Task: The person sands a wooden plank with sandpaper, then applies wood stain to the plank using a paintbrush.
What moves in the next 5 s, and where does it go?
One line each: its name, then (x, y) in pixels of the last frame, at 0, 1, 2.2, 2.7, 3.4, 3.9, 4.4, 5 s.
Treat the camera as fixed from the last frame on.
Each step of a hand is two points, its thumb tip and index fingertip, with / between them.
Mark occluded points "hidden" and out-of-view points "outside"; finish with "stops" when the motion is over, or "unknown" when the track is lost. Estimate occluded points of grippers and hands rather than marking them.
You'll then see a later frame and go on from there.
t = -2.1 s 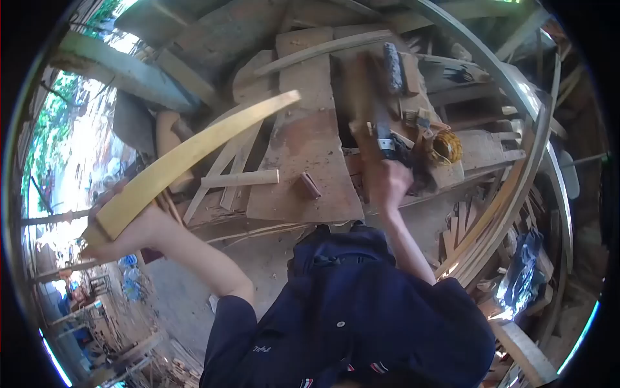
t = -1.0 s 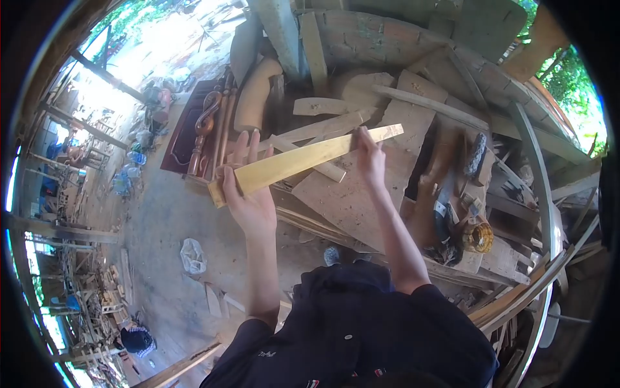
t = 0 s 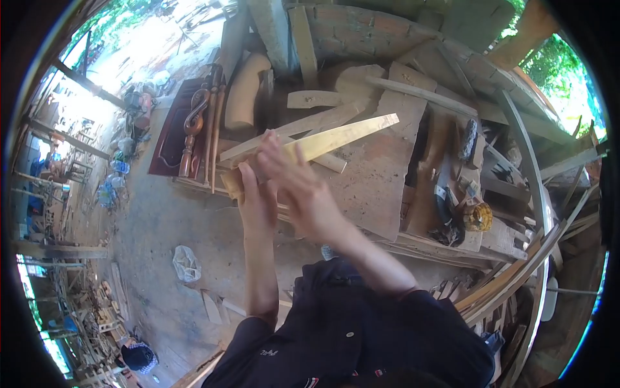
curved wooden plank: (315, 146) (293, 186) (322, 177) (317, 183) (308, 205) (303, 207) (291, 211) (288, 250)
folded brown sandpaper: (260, 165) (329, 162) (354, 152) (352, 157) (349, 168) (339, 174) (317, 189) (291, 238)
left hand: (234, 164)/(264, 136) (225, 232)/(214, 217) (242, 228)/(224, 223) (237, 233)/(220, 229) (233, 271)/(214, 257) (247, 272)/(217, 252) (244, 261)/(223, 251) (272, 286)/(248, 276)
right hand: (293, 182)/(275, 155) (335, 167)/(328, 151) (358, 147)/(351, 138) (358, 158)/(347, 145) (362, 169)/(349, 158) (356, 177)/(341, 166) (334, 194)/(319, 176) (319, 241)/(300, 227)

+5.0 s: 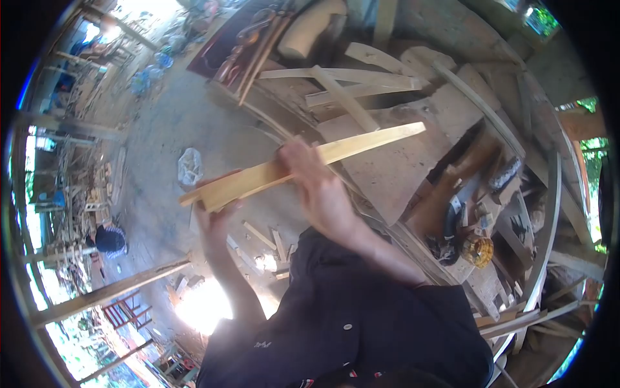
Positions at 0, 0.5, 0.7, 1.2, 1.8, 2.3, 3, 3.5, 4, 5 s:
curved wooden plank: (276, 172) (287, 181) (291, 191) (279, 184) (318, 161) (313, 158) (292, 169) (305, 183) (296, 175) (312, 164)
folded brown sandpaper: (284, 160) (252, 191) (230, 213) (307, 173) (384, 141) (410, 136) (397, 140) (217, 207) (389, 147) (391, 149)
left hand: (243, 200)/(224, 181) (238, 212)/(226, 189) (236, 221)/(231, 198) (228, 212)/(216, 186) (216, 201)/(211, 176) (220, 201)/(208, 170) (232, 206)/(213, 176) (248, 221)/(231, 195) (220, 213)/(198, 185) (194, 198)/(179, 168)
right hand: (311, 176)/(297, 152) (270, 204)/(260, 182) (260, 224)/(235, 201) (327, 176)/(316, 154) (396, 147)/(389, 126) (415, 125)/(411, 116) (400, 134)/(399, 125) (240, 217)/(230, 203) (392, 147)/(392, 138) (398, 148)/(393, 135)

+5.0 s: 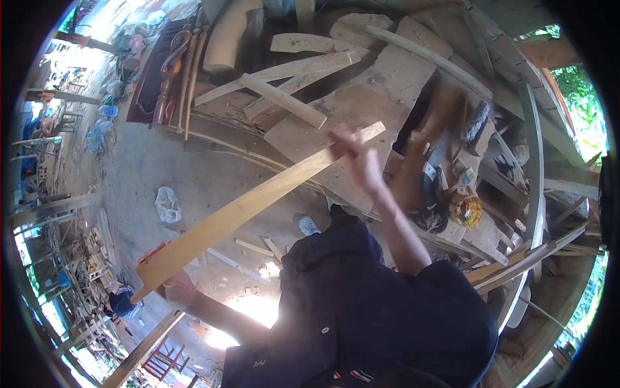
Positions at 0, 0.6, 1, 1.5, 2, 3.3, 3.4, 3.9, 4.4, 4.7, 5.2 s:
curved wooden plank: (257, 201) (245, 213) (237, 230) (232, 236) (234, 231) (262, 188) (263, 187) (263, 186) (262, 187) (262, 188) (273, 182)
folded brown sandpaper: (336, 150) (297, 179) (358, 141) (352, 144) (346, 148) (366, 136) (372, 132) (373, 131) (346, 144) (343, 147) (385, 148)
left hand: (164, 283)/(142, 255) (172, 287)/(154, 256) (181, 290)/(164, 265) (189, 281)/(169, 263) (183, 282)/(168, 261) (158, 236)/(164, 235) (157, 235)/(164, 234) (155, 232)/(162, 234) (155, 233)/(162, 235) (156, 235)/(161, 236) (159, 233)/(164, 231)
right hand: (344, 146)/(334, 134) (308, 178)/(299, 162) (361, 138)/(356, 129) (190, 287)/(163, 286) (340, 129)/(336, 124) (375, 139)/(374, 132) (374, 139)/(373, 133) (374, 137)/(373, 129) (362, 148)/(359, 141) (365, 149)/(360, 143) (383, 156)/(384, 148)

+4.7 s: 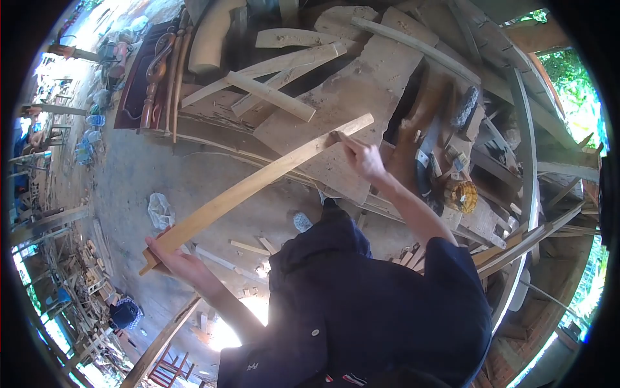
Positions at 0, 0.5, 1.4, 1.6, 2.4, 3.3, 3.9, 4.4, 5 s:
curved wooden plank: (255, 183) (265, 177) (266, 175) (268, 175) (262, 177) (268, 220) (319, 229) (314, 232) (317, 206)
folded brown sandpaper: (334, 138) (377, 137) (341, 133) (356, 128) (331, 154) (441, 220) hidden hidden hidden
yellow-handled paintbrush: (456, 190) (456, 190) (456, 190) (456, 190) (456, 190) (456, 190) (476, 201) (475, 198) (474, 195)
left hand: (149, 238)/(154, 240) (152, 237)/(157, 235) (148, 241)/(154, 234) (144, 252)/(152, 234) (130, 255)/(142, 230) (140, 324)/(135, 280) (192, 385)/(189, 341) (192, 387)/(183, 345) (165, 352)/(171, 311)
right hand: (357, 139)/(351, 133) (375, 145)/(375, 137) (363, 136)/(360, 126) (362, 134)/(359, 123) (341, 168)/(341, 154) (440, 206)/(448, 217) (490, 207)/(486, 211) (487, 203)/(485, 208) (489, 200)/(486, 201)

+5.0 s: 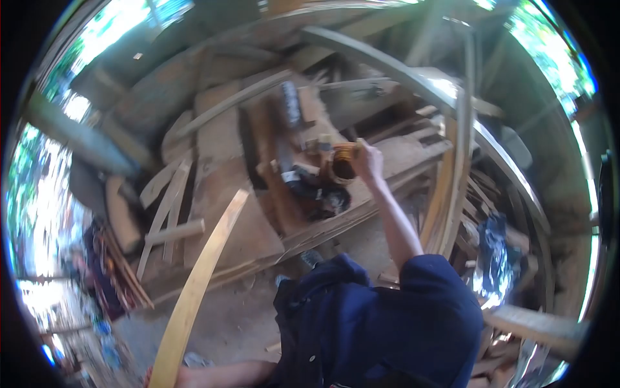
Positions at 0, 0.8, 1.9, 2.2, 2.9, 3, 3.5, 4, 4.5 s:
curved wooden plank: (194, 287) (193, 284) (163, 292) (160, 297) (156, 298) (150, 308) (150, 318) (155, 307) (169, 297)
yellow-handled paintbrush: (353, 152) (362, 151) (242, 184) (222, 199) (117, 324) (112, 334) (145, 307) (234, 202) (235, 197)
left hand: outside/(142, 379) outside/(130, 362) (126, 371)/(121, 347) (128, 373)/(121, 347) (131, 375)/(119, 350) (128, 375)/(115, 348) (132, 376)/(121, 353) (133, 371)/(125, 348) (140, 365)/(133, 346)
right hand: (353, 144)/(356, 146) (361, 143)/(366, 148) (230, 179)/(237, 184) (206, 208)/(209, 198) (102, 339)/(108, 336) (95, 340)/(103, 341) (126, 302)/(131, 306) (224, 193)/(230, 201) (224, 189)/(231, 195)

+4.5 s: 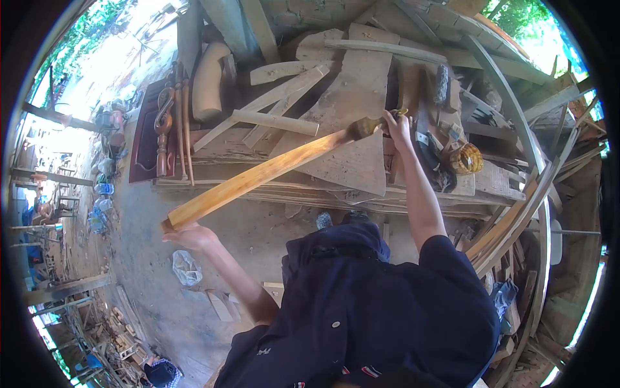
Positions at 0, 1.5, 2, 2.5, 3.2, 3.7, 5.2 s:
curved wooden plank: (260, 175) (238, 182) (252, 177) (239, 187) (258, 173) (249, 182) (289, 165)
yellow-handled paintbrush: (375, 123) (327, 135) (176, 197) (350, 132) (177, 208) (245, 170) (480, 142)
left hand: (163, 240)/(167, 212) (160, 235)/(168, 212) (159, 239)/(163, 213) (161, 242)/(168, 216) (160, 239)/(166, 212) (159, 241)/(166, 214) (160, 262)/(168, 233)
right hand: (383, 110)/(384, 119) (324, 120)/(331, 123) (174, 179)/(181, 183) (359, 116)/(359, 123) (176, 202)/(180, 194) (251, 145)/(251, 153) (488, 138)/(488, 142)

